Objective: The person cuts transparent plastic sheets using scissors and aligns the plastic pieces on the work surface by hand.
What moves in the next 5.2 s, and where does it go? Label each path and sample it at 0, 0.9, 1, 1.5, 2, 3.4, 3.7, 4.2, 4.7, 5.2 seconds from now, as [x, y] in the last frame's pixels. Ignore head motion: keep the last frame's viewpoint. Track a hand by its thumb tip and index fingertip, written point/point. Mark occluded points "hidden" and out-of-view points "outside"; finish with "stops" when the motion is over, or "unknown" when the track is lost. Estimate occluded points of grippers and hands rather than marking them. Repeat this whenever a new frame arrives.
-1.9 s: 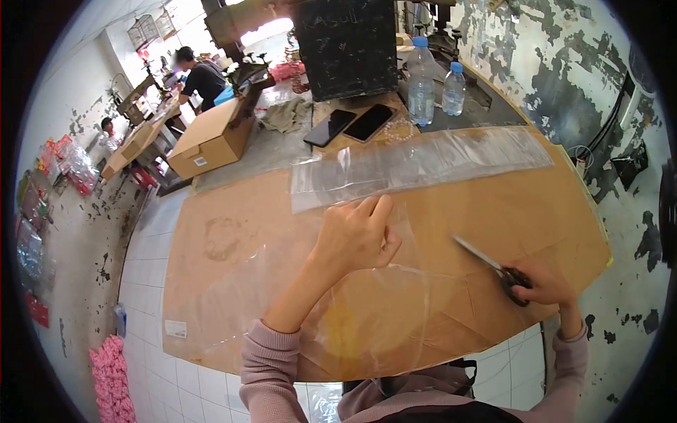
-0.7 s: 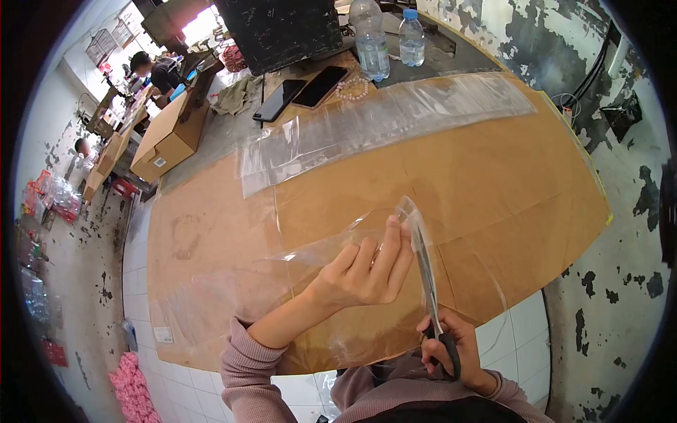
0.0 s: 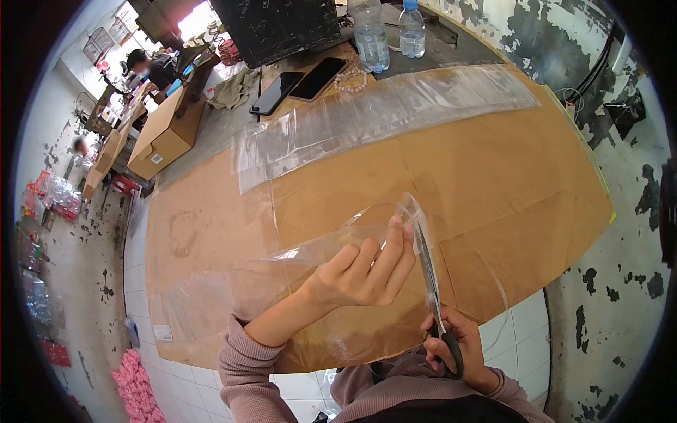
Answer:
black-handled scissors: [436, 312] [525, 214] [518, 212] [499, 176] [499, 176] [515, 221] [506, 293] [427, 410] [422, 416] [419, 406]
long clear plastic sheet: [291, 280] [257, 283] [256, 280] [234, 281] [275, 281] [258, 258] [268, 286] [290, 309] [295, 319] [314, 313]
thin clear plastic strip: hidden hidden hidden hidden hidden hidden [401, 406] [396, 413] [389, 419] outside
left hand: [390, 232]/[394, 231] [328, 190]/[324, 197] [334, 190]/[327, 200] [323, 166]/[318, 200] [300, 146]/[300, 163] [416, 357]/[420, 348] [403, 364]/[388, 378] [396, 382]/[386, 378] [385, 387]/[374, 387] [390, 388]/[379, 388]
right hand: [422, 342]/[425, 327] [521, 234]/[535, 220] [516, 232]/[527, 210] [345, 218]/[351, 208] [444, 354]/[442, 342] [533, 248]/[537, 214] [522, 320]/[517, 282] [462, 417]/[455, 389] [453, 422]/[451, 399] [447, 417]/[446, 397]

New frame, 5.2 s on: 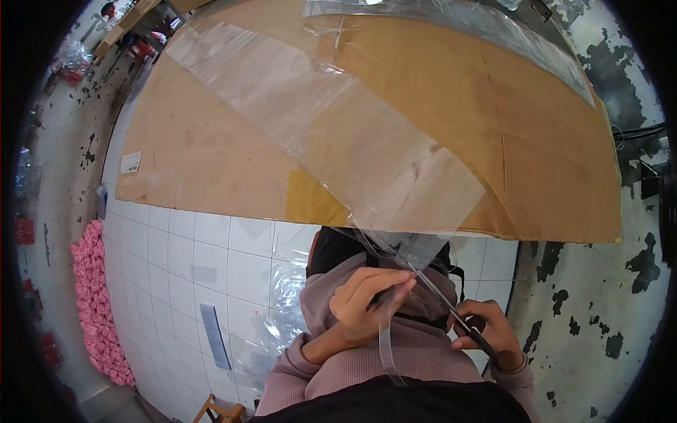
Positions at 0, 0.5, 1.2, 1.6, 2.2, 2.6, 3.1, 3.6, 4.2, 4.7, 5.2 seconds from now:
black-handled scissors: [453, 311] [443, 301] [436, 293] [432, 290] [435, 290] [438, 287] [445, 285] [432, 282] [430, 282] [431, 283] [480, 271]
long clear plastic sheet: [354, 137] [338, 130] [339, 128] [332, 126] [329, 127] [331, 129] [333, 131] [325, 131] [321, 131] [319, 131] [258, 83]
thin clear plastic strip: [385, 338] [387, 337] [390, 335] [390, 334] [392, 329] [392, 325] [393, 317] [397, 320] [392, 316] [391, 315] [349, 296]
left hand: [410, 281]/[402, 272] [414, 284]/[406, 274] [413, 289]/[409, 278] [412, 287]/[408, 276] [417, 282]/[409, 273] [408, 289]/[403, 273] [381, 250]/[386, 248] [400, 266]/[401, 269] [395, 267]/[397, 268] [398, 270]/[397, 271] [334, 292]/[337, 289]
right hand: [450, 351]/[450, 325] [444, 342]/[441, 314] [438, 334]/[432, 302] [436, 332]/[433, 302] [436, 330]/[437, 302] [439, 328]/[442, 300] [445, 322]/[447, 294] [436, 320]/[433, 292] [433, 322]/[433, 298] [431, 324]/[436, 300] [493, 315]/[459, 288]

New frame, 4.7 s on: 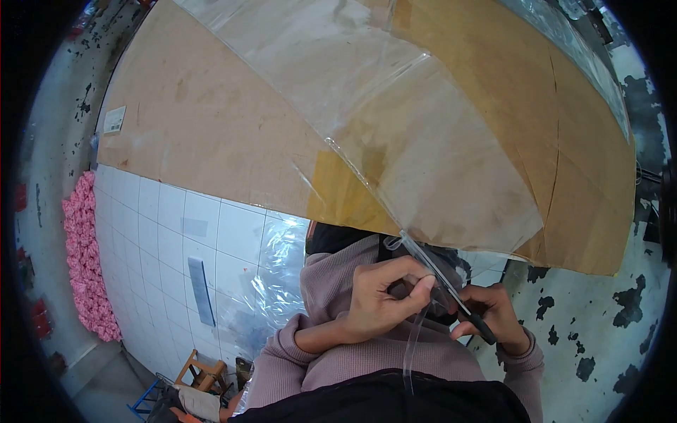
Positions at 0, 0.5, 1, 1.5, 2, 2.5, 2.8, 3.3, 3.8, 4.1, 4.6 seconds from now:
black-handled scissors: [456, 297] [510, 299] [586, 212] [581, 188] stops
long clear plastic sheet: [370, 104] [293, 19] [293, 19] [293, 19] outside [284, 40] [285, 54] hidden hidden [585, 13] [564, 25]
thin clear plastic strip: [414, 333] [376, 316] [198, 270] hidden hidden hidden hidden hidden hidden hidden hidden
left hand: [429, 284]/[426, 284] [361, 312]/[362, 304] [123, 286]/[134, 290] unknown
right hand: [449, 341]/[454, 312] [515, 350]/[482, 306] [572, 243]/[594, 223] [521, 267]/[563, 179] [467, 201]/[492, 105] [514, 158]/[485, 107] [511, 178]/[484, 123] unknown

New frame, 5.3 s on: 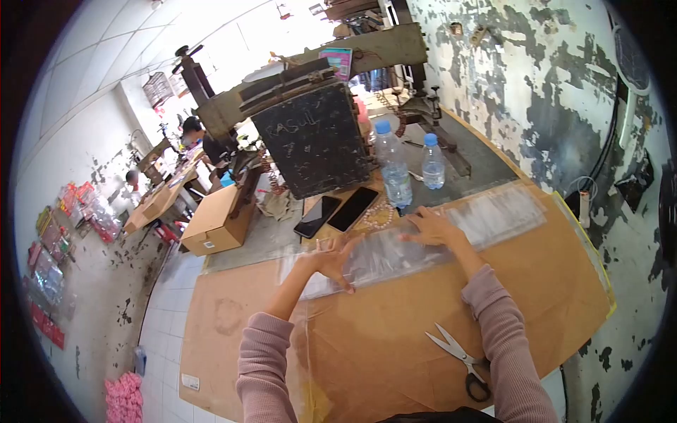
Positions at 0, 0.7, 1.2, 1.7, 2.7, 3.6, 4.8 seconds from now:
long clear plastic sheet: [413, 241] [410, 252] [409, 254] [395, 255] [378, 260] stops
left hand: [349, 294]/[360, 234] [348, 300]/[351, 246] [254, 279]/[260, 275] [268, 295]/[257, 287] outside outside [323, 392]/[318, 394]
right hand: [399, 243]/[408, 213] [422, 281]/[397, 236] [534, 185]/[531, 197] [521, 194]/[529, 185] [358, 396]/[319, 382] [380, 385]/[347, 366] outside

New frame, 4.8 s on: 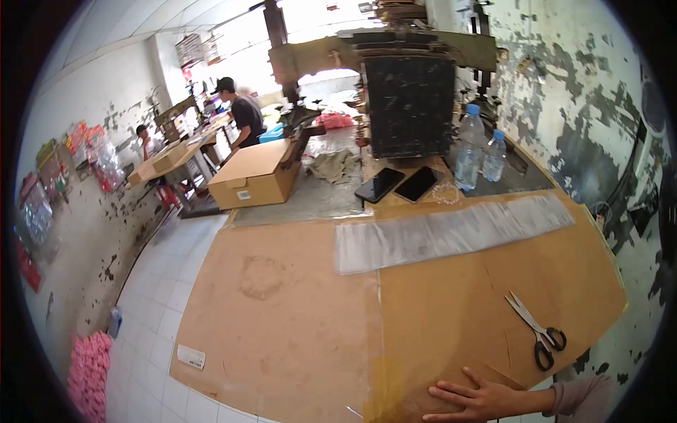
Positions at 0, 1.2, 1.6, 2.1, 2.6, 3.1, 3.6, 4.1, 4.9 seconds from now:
long clear plastic sheet: hidden [219, 326] [236, 358] [249, 359] [185, 305] [333, 227] [394, 335] [397, 350] [420, 347]
left hand: [336, 384]/[329, 387] [208, 332]/[216, 327] [337, 378]/[345, 369] [276, 404]/[235, 377] [283, 372]/[290, 334] [115, 154]/[126, 118] [189, 321]/[196, 314] [166, 330]/[171, 326] [501, 321]/[489, 313]
right hand: [456, 421]/[427, 417] [287, 284]/[279, 264] [303, 364]/[282, 326] [308, 333]/[305, 308] [170, 163]/[168, 191] [507, 249]/[490, 233] [509, 283]/[507, 281] [515, 295]/[504, 287] [509, 309]/[509, 301]

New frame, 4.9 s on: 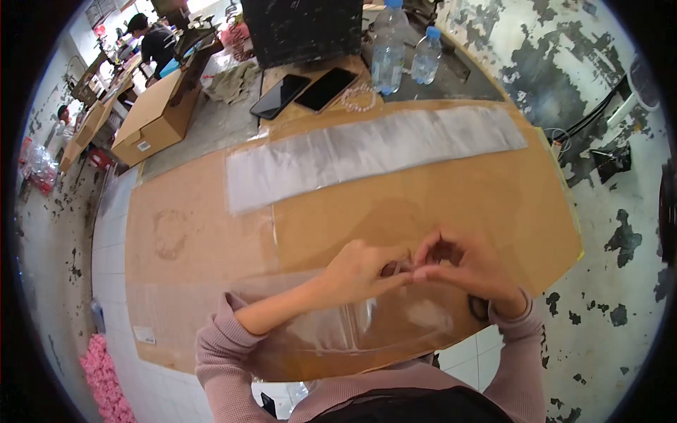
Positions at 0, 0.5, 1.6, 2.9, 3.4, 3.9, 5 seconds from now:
black-handled scissors: [477, 296] [477, 296] [469, 272] [414, 293] stops
long clear plastic sheet: [307, 315] [278, 317] [278, 295] [266, 306] [266, 304] [267, 302] [270, 299]
left hand: [413, 281]/[400, 266] [388, 276]/[385, 272] [336, 248]/[376, 227] [327, 249]/[368, 226] [317, 259]/[369, 226] [323, 255]/[371, 226] [323, 256]/[371, 229]
right hand: [419, 276]/[420, 263] [418, 280]/[418, 278] [485, 305]/[495, 271] [403, 341]/[401, 320] [398, 340]/[401, 317] stops

